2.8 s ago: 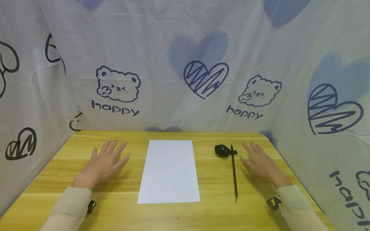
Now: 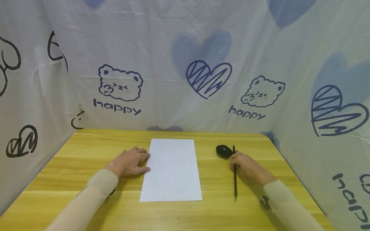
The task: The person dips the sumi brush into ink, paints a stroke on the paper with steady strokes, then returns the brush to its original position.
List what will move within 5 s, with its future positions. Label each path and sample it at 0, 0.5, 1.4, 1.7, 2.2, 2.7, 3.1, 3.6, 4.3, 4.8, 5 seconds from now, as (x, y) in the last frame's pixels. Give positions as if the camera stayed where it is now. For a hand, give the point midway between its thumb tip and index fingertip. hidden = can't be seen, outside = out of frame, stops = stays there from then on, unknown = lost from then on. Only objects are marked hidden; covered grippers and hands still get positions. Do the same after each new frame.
black sumi brush: (235, 172) (234, 169) (234, 166) (234, 165) (233, 164) (229, 155) (227, 149) (229, 138) (233, 129) stops
right hand: (231, 164) (231, 161) (230, 159) (230, 159) (229, 158) (224, 150) (224, 146) (224, 140) (226, 133) stops

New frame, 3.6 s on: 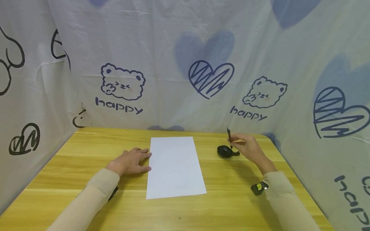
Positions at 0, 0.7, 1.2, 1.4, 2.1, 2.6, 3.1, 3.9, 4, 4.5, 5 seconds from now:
black sumi brush: (230, 139) (234, 129) (235, 129) (236, 128) (235, 129) (236, 130) (237, 130) (247, 133) (248, 134) (249, 133) (247, 129)
right hand: (225, 141) (228, 133) (227, 132) (227, 132) (227, 132) (228, 133) (230, 133) (238, 135) (238, 135) (239, 135) (238, 131)

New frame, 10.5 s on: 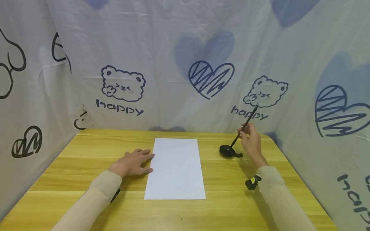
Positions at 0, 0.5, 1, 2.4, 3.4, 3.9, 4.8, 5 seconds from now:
black sumi brush: (243, 128) (242, 128) (242, 127) (238, 122) (214, 125) (207, 127) (199, 128) (198, 129)
right hand: (238, 128) (236, 129) (235, 128) (231, 124) (208, 126) (202, 128) (194, 129) (192, 130)

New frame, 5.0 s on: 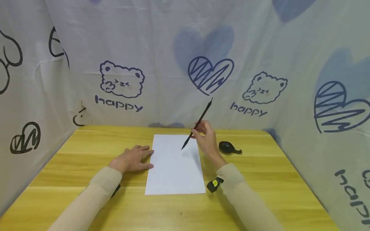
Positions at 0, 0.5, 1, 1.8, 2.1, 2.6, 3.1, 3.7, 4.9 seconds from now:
black sumi brush: (197, 125) (192, 126) (185, 127) (173, 130) (173, 131) (171, 132) stops
right hand: (191, 127) (186, 127) (180, 128) (170, 131) (169, 132) (168, 133) stops

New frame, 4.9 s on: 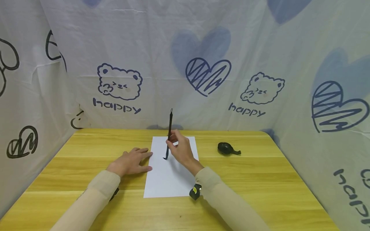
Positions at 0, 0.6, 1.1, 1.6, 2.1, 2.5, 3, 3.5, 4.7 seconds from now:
black sumi brush: (169, 135) (170, 135) (172, 135) (172, 135) (174, 134) (175, 134) (177, 133) (180, 133) (184, 132)
right hand: (166, 137) (167, 137) (168, 137) (169, 136) (171, 136) (173, 136) (174, 135) (177, 135) (181, 134)

